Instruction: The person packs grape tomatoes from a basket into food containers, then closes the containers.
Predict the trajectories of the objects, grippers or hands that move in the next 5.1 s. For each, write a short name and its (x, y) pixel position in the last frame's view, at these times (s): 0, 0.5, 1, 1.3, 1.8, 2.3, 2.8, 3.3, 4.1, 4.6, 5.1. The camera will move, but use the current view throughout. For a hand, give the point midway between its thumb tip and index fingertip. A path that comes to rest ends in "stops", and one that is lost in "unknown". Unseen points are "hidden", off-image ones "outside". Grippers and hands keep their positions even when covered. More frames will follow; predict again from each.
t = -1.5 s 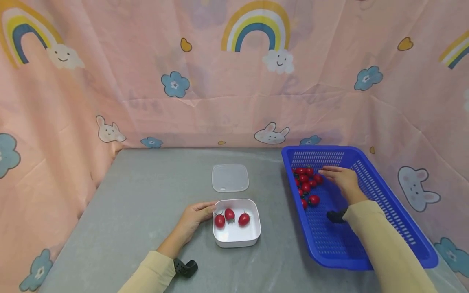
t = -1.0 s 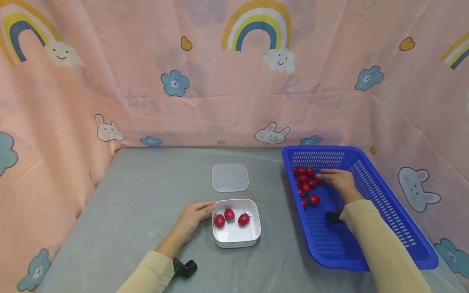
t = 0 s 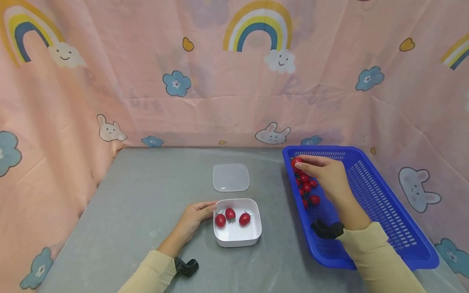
red grape tomato: (297, 164) (271, 175) (254, 192) (243, 197) (233, 209) (228, 211) (227, 211) (231, 211) (236, 212) stops
right hand: (304, 160) (278, 171) (260, 187) (249, 194) (238, 206) (233, 208) (232, 208) (233, 204) (284, 151) (312, 144) (321, 152)

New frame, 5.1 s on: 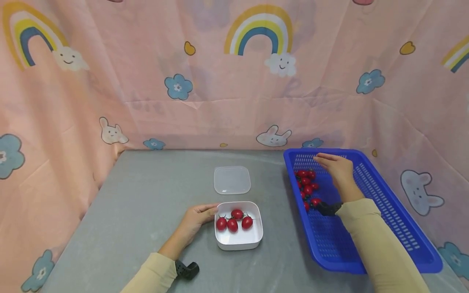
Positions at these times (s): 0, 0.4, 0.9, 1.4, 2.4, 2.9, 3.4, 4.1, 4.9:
red grape tomato: (311, 174) (311, 174) (311, 174) (311, 174) (296, 162) (266, 172) (243, 190) (234, 203) (230, 212)
right hand: (323, 155) (324, 162) (322, 167) (319, 171) (304, 157) (274, 168) (253, 186) (242, 199) (235, 209)

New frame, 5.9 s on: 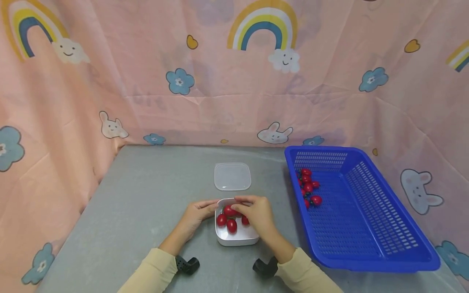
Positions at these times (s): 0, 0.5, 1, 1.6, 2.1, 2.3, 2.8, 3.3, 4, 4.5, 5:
red grape tomato: (306, 172) (306, 172) (306, 172) (306, 172) (306, 172) (306, 172) (306, 172) (306, 172) (305, 171) (305, 166) (304, 162)
right hand: (239, 202) (248, 187) (269, 171) (303, 149) (318, 153) (319, 156) (316, 161) (313, 164) (311, 170) (311, 164) (310, 159)

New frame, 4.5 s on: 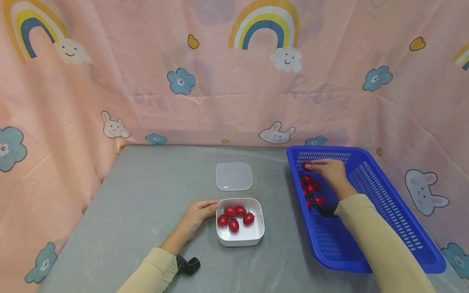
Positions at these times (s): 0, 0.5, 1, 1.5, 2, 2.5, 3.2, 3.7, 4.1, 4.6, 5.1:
red grape tomato: (307, 166) (306, 162) (301, 163) (292, 165) (278, 170) (266, 174) (250, 185) (242, 202) (234, 217) (226, 223) (226, 225)
right hand: (313, 164) (312, 160) (309, 160) (299, 162) (285, 167) (274, 172) (260, 182) (249, 199) (239, 214) (233, 221) (232, 224)

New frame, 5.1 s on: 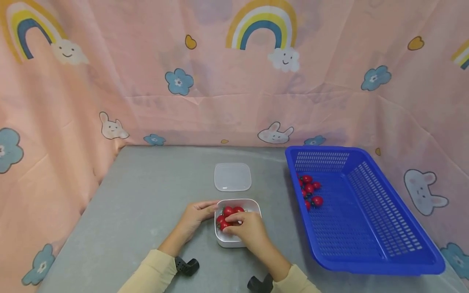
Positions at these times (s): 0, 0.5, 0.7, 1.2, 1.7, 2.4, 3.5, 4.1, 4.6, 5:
red grape tomato: (306, 179) (306, 179) (306, 179) (306, 179) (306, 179) (306, 179) (306, 179) (306, 179) (309, 169) (304, 160)
right hand: (231, 225) (230, 226) (230, 224) (259, 197) (299, 159) (312, 157) (313, 168) (312, 174) (314, 166) (310, 156)

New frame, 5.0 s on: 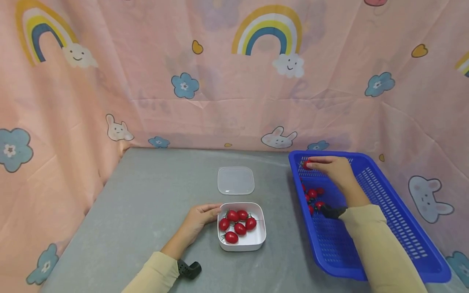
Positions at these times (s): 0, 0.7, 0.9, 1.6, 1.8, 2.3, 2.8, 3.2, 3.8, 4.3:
red grape tomato: (308, 164) (297, 166) (291, 171) (260, 188) (255, 192) (243, 208) (234, 221) (233, 223) stops
right hand: (313, 161) (303, 162) (297, 167) (267, 184) (262, 188) (249, 204) (239, 218) (238, 219) (237, 219) (246, 210)

